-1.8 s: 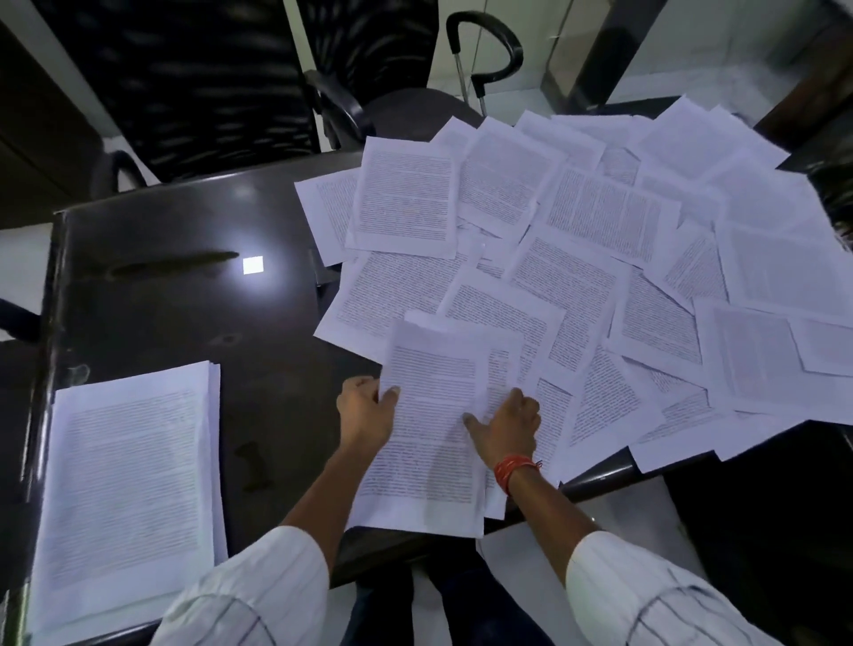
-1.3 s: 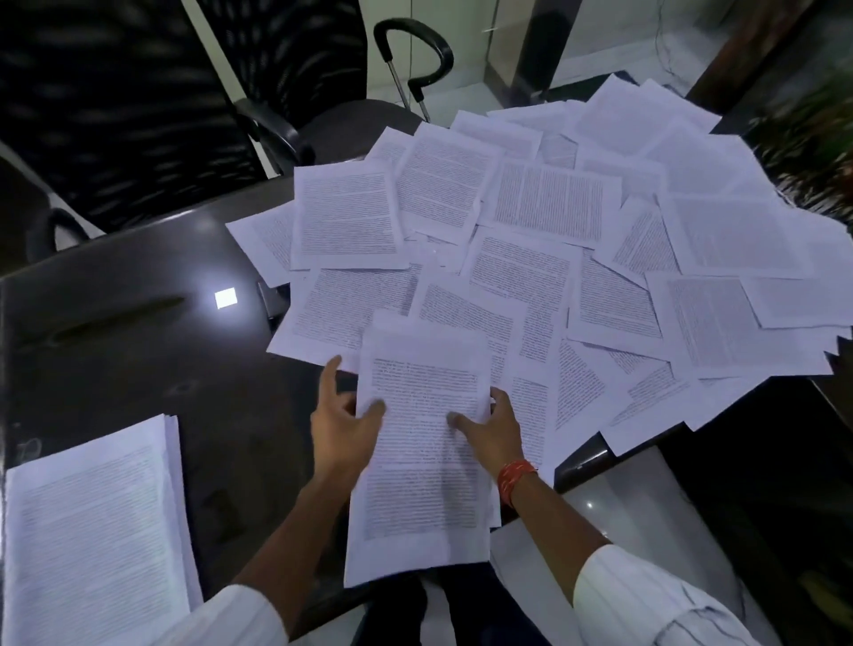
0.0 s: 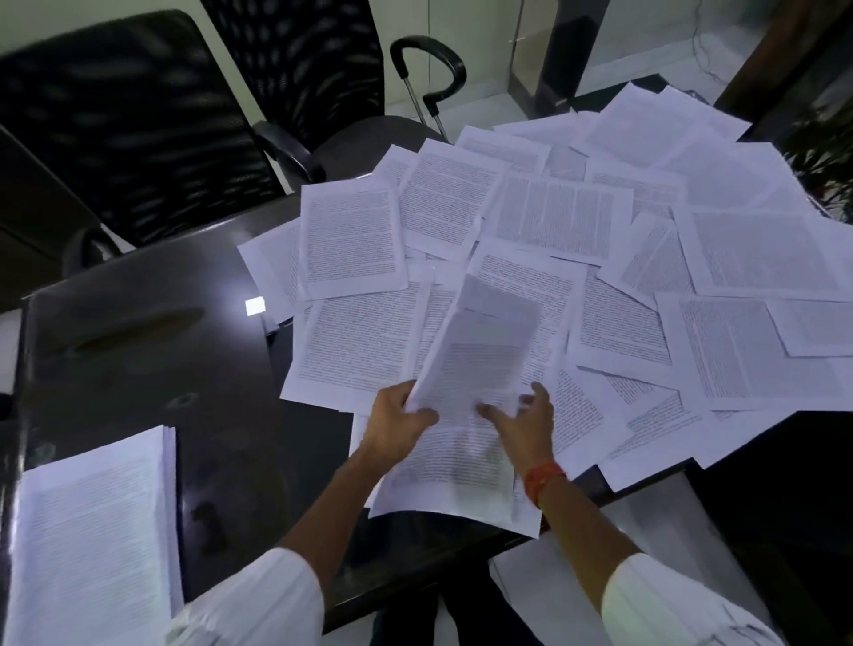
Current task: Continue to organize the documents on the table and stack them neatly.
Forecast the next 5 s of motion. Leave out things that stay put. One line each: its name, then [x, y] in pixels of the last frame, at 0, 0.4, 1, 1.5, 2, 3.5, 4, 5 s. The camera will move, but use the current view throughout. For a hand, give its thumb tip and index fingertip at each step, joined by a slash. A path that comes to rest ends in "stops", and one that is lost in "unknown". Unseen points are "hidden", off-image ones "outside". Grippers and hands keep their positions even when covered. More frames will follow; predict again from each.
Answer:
bundle of printed sheets: [460, 400] [403, 364] [371, 369] [344, 237] [334, 235] [396, 303] [414, 327] [420, 297]
printed paper sheet: [273, 266] [273, 266] [273, 266] [273, 266] [262, 276] [337, 290] stops
left hand: [438, 417]/[438, 404] [350, 408]/[346, 378] [331, 393]/[328, 397] [307, 246]/[307, 243] [300, 231]/[293, 232] [352, 311]/[354, 310] [396, 331]/[358, 299] [381, 299]/[379, 291]
right hand: [474, 401]/[527, 378] [451, 400]/[467, 366] [409, 386]/[417, 365] [377, 238]/[387, 227] [344, 270]/[370, 260] [425, 339]/[435, 329] [441, 369]/[455, 344] [467, 327]/[472, 316]

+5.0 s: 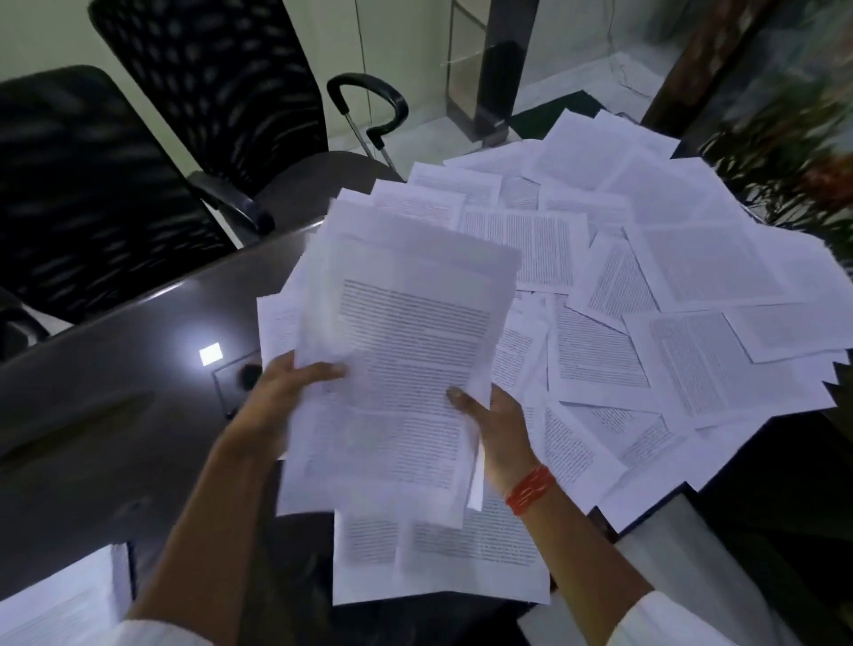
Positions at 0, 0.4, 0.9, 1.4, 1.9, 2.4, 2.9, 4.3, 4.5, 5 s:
bundle of printed sheets: [397, 366] [471, 381] [452, 370] [311, 504] [259, 554] [269, 518] [237, 518] outside outside outside
left hand: [356, 382]/[352, 367] [443, 368]/[423, 340] [399, 408]/[395, 386] [229, 585]/[199, 541] [210, 618]/[160, 605] [236, 601]/[208, 557] [171, 583]/[161, 563] outside [207, 631]/[183, 578] [453, 511]/[417, 482]
right hand: [451, 390]/[453, 374] [485, 409]/[522, 391] [491, 402]/[504, 373] [344, 544]/[358, 490] [330, 562]/[318, 542] [340, 545]/[328, 510] [293, 525]/[293, 497] outside/[190, 617] [315, 574]/[372, 528] [482, 504]/[541, 485]

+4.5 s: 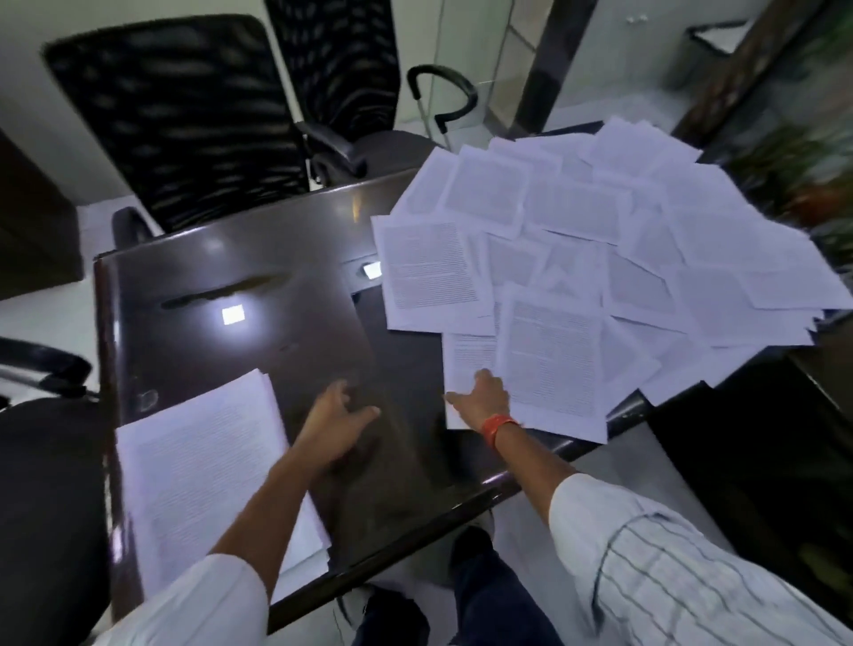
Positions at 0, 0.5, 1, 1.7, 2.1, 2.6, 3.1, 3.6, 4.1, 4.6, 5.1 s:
bundle of printed sheets: [550, 362] [542, 365] [425, 333] [375, 291] [418, 318] [412, 317] [375, 363] [370, 390] [419, 379] [393, 396] [397, 398]
printed paper sheet: [431, 270] [431, 270] [431, 270] [445, 265] [463, 301] hidden hidden hidden hidden hidden hidden
printed paper sheet: hidden hidden [512, 378] [512, 378] [512, 378] [512, 378] [504, 375] [508, 305] [425, 354] hidden hidden
printed paper sheet: hidden [509, 256] [509, 256] [509, 256] [509, 256] [509, 256] [509, 256] [509, 256] [509, 256] [490, 279] [465, 371]
left hand: [376, 410]/[344, 386] [541, 370]/[507, 356] [448, 349]/[434, 344] [388, 304]/[377, 302] [404, 312]/[384, 315] [399, 322]/[388, 320] [363, 364]/[351, 363] [366, 399]/[352, 395] [393, 362]/[410, 372] [375, 406]/[365, 402] [385, 407]/[381, 397]
right hand: [443, 394]/[478, 376] [557, 375]/[599, 371] [526, 307]/[533, 307] [459, 279]/[468, 272] [463, 305]/[457, 298] [465, 289]/[466, 303] [481, 323]/[486, 284] [541, 265]/[530, 271] [480, 368]/[479, 379] [491, 338]/[497, 311] [419, 338]/[426, 330]

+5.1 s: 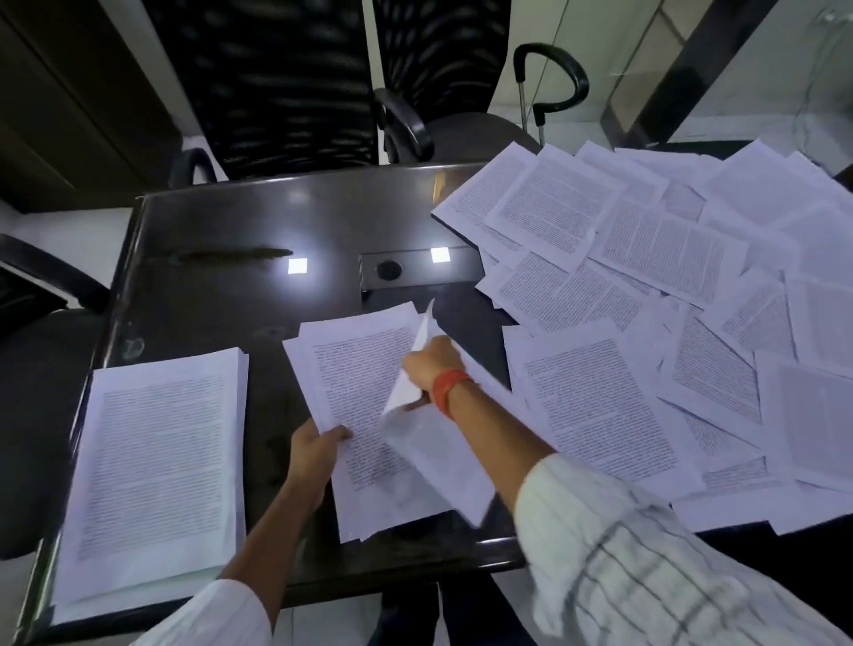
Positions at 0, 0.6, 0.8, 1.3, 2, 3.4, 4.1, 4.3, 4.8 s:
bundle of printed sheets: [373, 420] [389, 416] [396, 412] [404, 413] [399, 435] [466, 399] [471, 440] [478, 448] [461, 440]
printed paper sheet: [446, 420] [406, 403] hidden hidden hidden hidden hidden hidden hidden
printed paper sheet: [602, 410] [602, 410] [602, 412] [562, 384] [407, 444] hidden hidden hidden hidden
mostly blank printed sheet: hidden hidden hidden [632, 450] [632, 450] [632, 450] [648, 427] [655, 428] [480, 427]
left hand: [348, 430]/[348, 418] [356, 417]/[350, 409] [354, 418]/[349, 408] [359, 419]/[354, 409] [361, 421]/[357, 416] [440, 409]/[437, 400] [446, 458]/[436, 449] [451, 470]/[440, 459] [439, 442]/[426, 444]
right hand: [406, 365]/[422, 356] [456, 372]/[491, 372] [522, 426]/[569, 403] [534, 404]/[534, 404] [462, 414]/[440, 405] [508, 398]/[521, 391] [584, 472]/[593, 444] [584, 441]/[582, 430] [486, 517]/[474, 482]

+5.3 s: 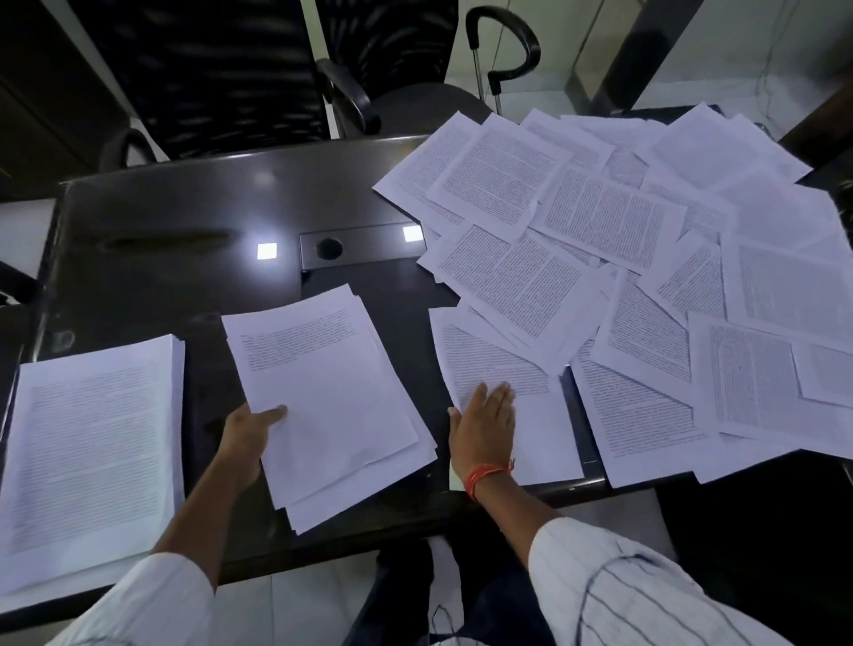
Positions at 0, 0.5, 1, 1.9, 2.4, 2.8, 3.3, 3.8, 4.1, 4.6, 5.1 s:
bundle of printed sheets: [331, 406] [362, 424] [366, 341] [390, 328] [338, 382] [122, 446] stops
bundle of printed sheets: hidden hidden hidden hidden hidden hidden [496, 328] [496, 328] [502, 323] [455, 293] [412, 325]
half-printed paper sheet: [504, 397] [332, 401] [365, 334] hidden hidden hidden hidden hidden hidden hidden hidden
printed paper sheet: [517, 282] [517, 282] [517, 282] [517, 282] [517, 282] [517, 282] [517, 282] [517, 282] [519, 273] [556, 272] [532, 269]
left hand: [287, 407]/[285, 400] [315, 419]/[321, 416] [338, 359]/[328, 351] [365, 333]/[362, 305] [286, 399]/[284, 386] [18, 481]/[15, 459] [188, 353]/[167, 331] [460, 318]/[443, 311] [475, 318]/[460, 312] [439, 317]/[441, 311] [362, 347]/[367, 337]
right hand: [451, 411]/[484, 391] [330, 411]/[340, 416] [409, 313]/[449, 290] [455, 323]/[461, 312] [365, 368]/[374, 361] [138, 434]/[154, 420] [284, 360]/[306, 347] [500, 320]/[524, 285] [510, 317]/[519, 290] [476, 312]/[487, 306] [513, 315]/[516, 295]

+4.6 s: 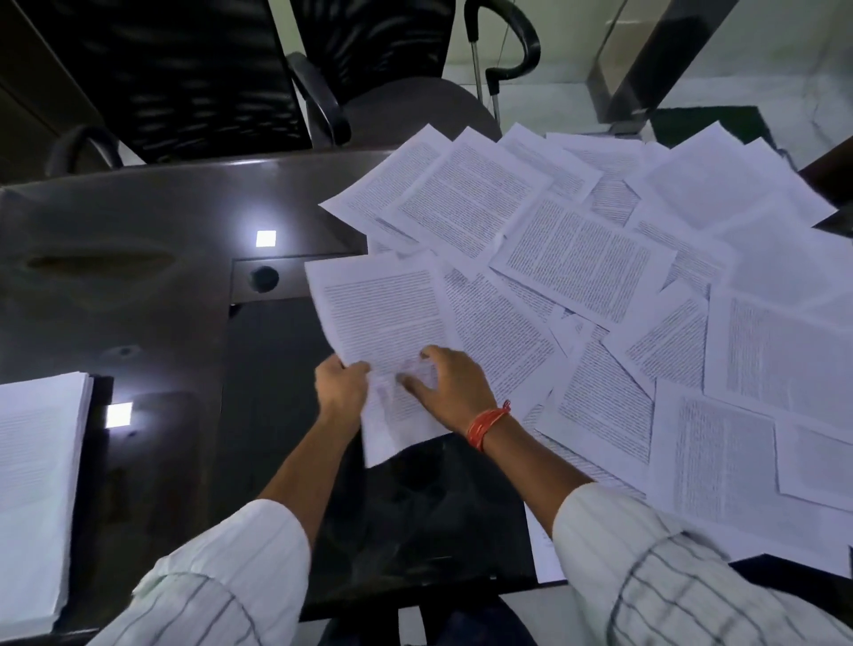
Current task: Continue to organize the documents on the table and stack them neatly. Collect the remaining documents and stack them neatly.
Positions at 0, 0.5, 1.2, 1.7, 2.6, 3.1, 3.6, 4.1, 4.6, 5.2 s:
bundle of printed sheets: [386, 346] [342, 374] [315, 424] [310, 398] [330, 370] [343, 408] [385, 391] [358, 373] [352, 358] [319, 356]
printed paper sheet: [500, 333] [473, 327] [252, 362] [302, 377] hidden hidden hidden hidden hidden hidden
printed paper sheet: [465, 200] [465, 200] [465, 200] [465, 200] [465, 200] [465, 200] [465, 200] [467, 207] [439, 200] [399, 200]
left hand: [366, 372]/[370, 364] [280, 399]/[288, 388] [269, 431]/[277, 424] [256, 391]/[277, 401] [297, 404]/[298, 380] [301, 415]/[295, 374] [353, 409]/[352, 378] [337, 377]/[330, 364] [324, 362]/[318, 351] [289, 350]/[287, 341]
right hand: [400, 376]/[423, 362] [453, 373]/[461, 348] [321, 405]/[314, 380] [352, 406]/[351, 379] [393, 365]/[434, 346] [407, 434]/[417, 412] [434, 381]/[443, 366] [443, 276]/[469, 232] [441, 244]/[442, 241] [388, 271]/[389, 238]

